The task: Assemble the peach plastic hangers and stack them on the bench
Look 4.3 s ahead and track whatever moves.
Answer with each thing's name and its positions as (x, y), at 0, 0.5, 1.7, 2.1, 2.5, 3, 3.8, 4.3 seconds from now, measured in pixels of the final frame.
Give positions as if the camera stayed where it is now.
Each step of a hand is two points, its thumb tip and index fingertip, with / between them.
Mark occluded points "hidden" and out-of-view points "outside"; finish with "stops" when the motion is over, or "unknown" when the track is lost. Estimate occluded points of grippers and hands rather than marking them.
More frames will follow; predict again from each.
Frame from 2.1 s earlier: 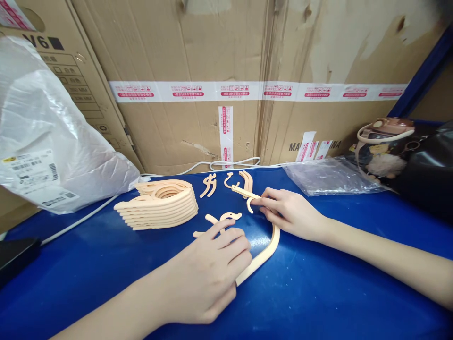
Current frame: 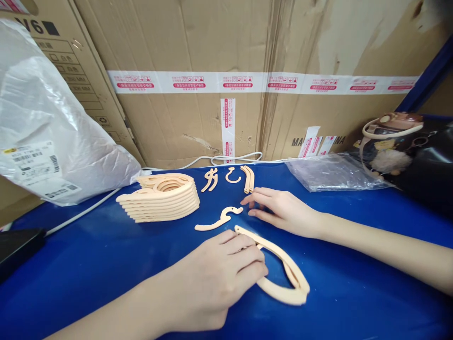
partly assembled peach folding hanger: (277, 270) (244, 289) (232, 245) (238, 241) (241, 233) stops
small curved peach hanger piece: (224, 216) (255, 205) (265, 211) (261, 215) (262, 218) (269, 218) (271, 222) (270, 223)
left hand: (234, 278)/(265, 274) (236, 262)/(241, 256) (231, 228)/(235, 220) (247, 247)/(245, 245) (246, 242)/(245, 243) (246, 240)/(245, 240) (247, 242)/(245, 245) (247, 243)/(249, 244)
right hand: (251, 212)/(243, 207) (261, 182)/(260, 187) (266, 213)/(255, 215) (263, 216)/(262, 226) (262, 218)/(270, 232) (261, 224)/(272, 236) (261, 227)/(269, 237) (263, 228)/(272, 236)

